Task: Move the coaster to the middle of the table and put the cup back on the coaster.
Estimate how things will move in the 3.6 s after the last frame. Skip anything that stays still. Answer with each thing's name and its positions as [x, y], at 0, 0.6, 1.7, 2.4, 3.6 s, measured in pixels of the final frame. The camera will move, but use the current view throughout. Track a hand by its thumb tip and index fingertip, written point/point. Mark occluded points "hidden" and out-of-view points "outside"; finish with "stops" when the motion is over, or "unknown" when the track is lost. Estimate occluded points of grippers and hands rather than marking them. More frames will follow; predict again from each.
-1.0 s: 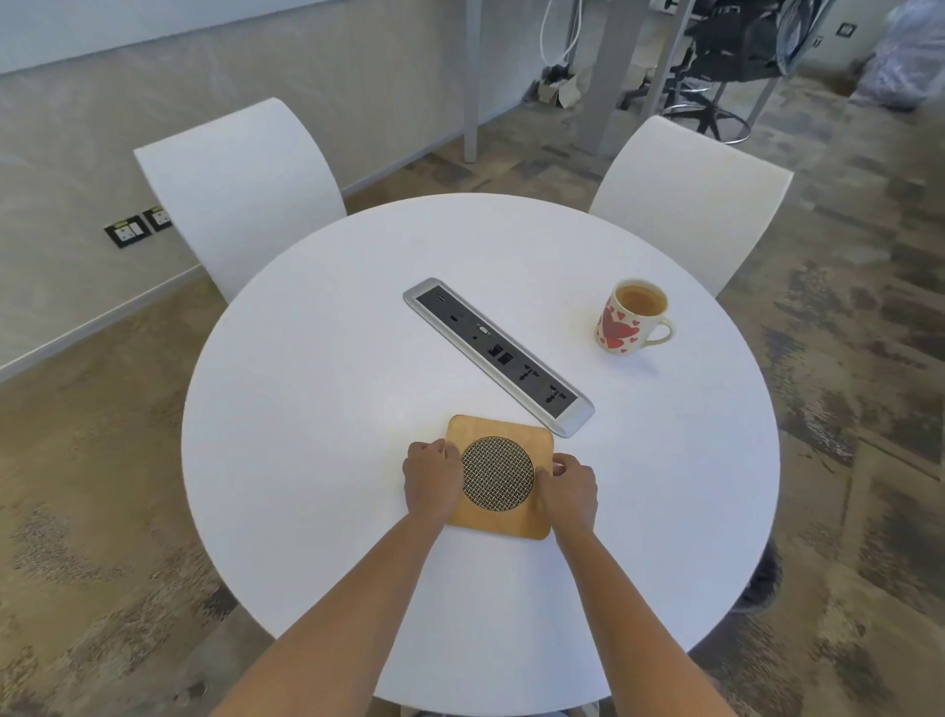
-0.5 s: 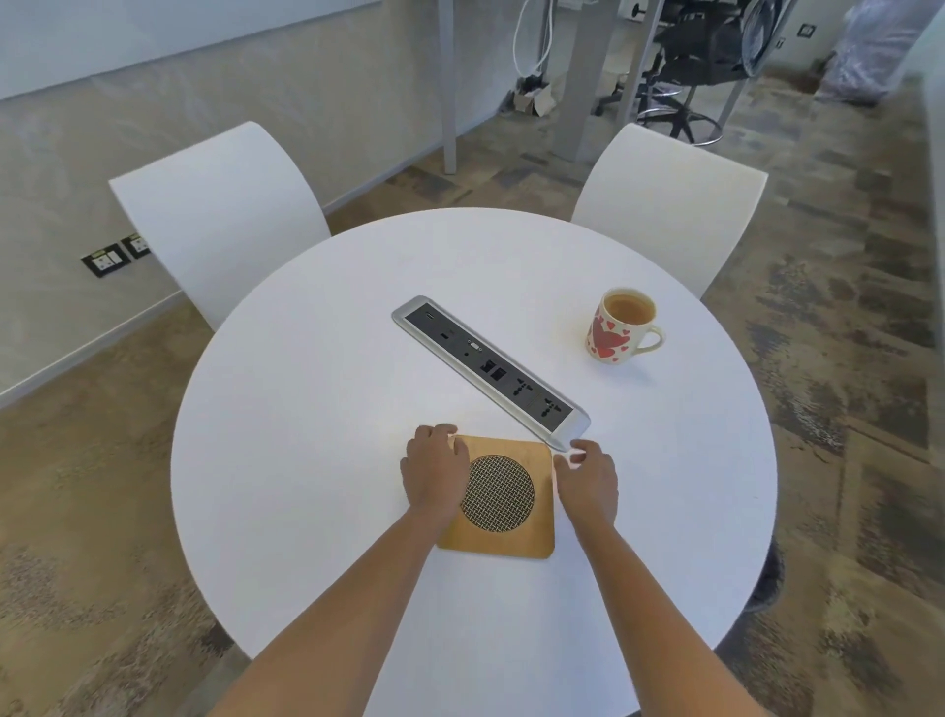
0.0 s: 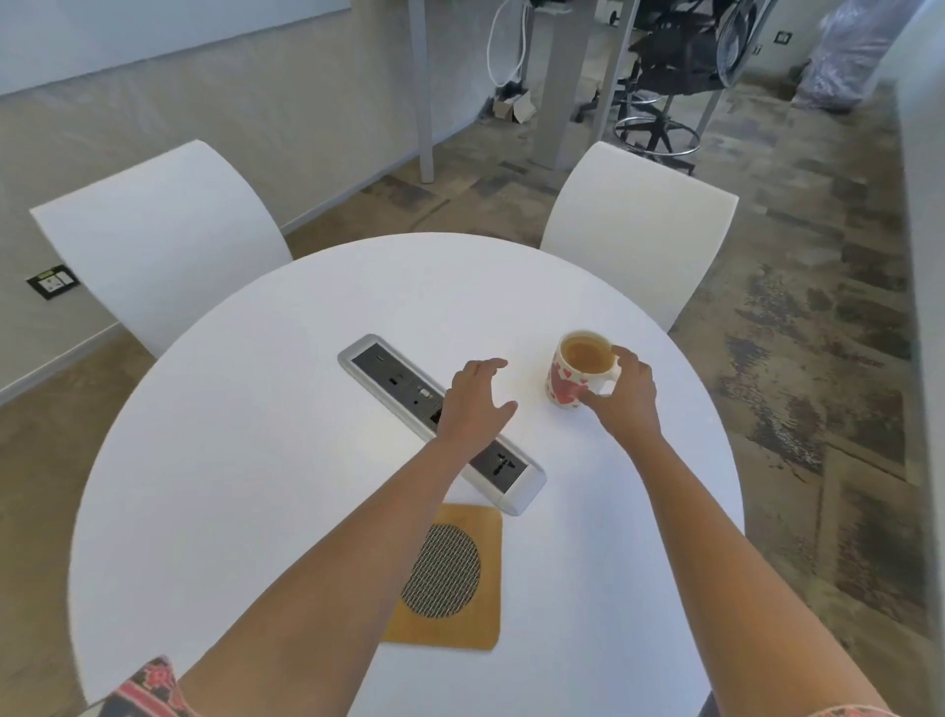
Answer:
white mug with red hearts: [580, 370] [578, 359] [521, 387] [435, 528] [423, 575]
left hand: [513, 401]/[504, 362] [587, 396]/[582, 335] [544, 430]/[524, 354] [463, 575]/[445, 486] [455, 618]/[432, 529]
right hand: [571, 394]/[614, 353] [565, 386]/[588, 330] [504, 414]/[527, 342] [416, 558]/[451, 464] [408, 605]/[438, 506]

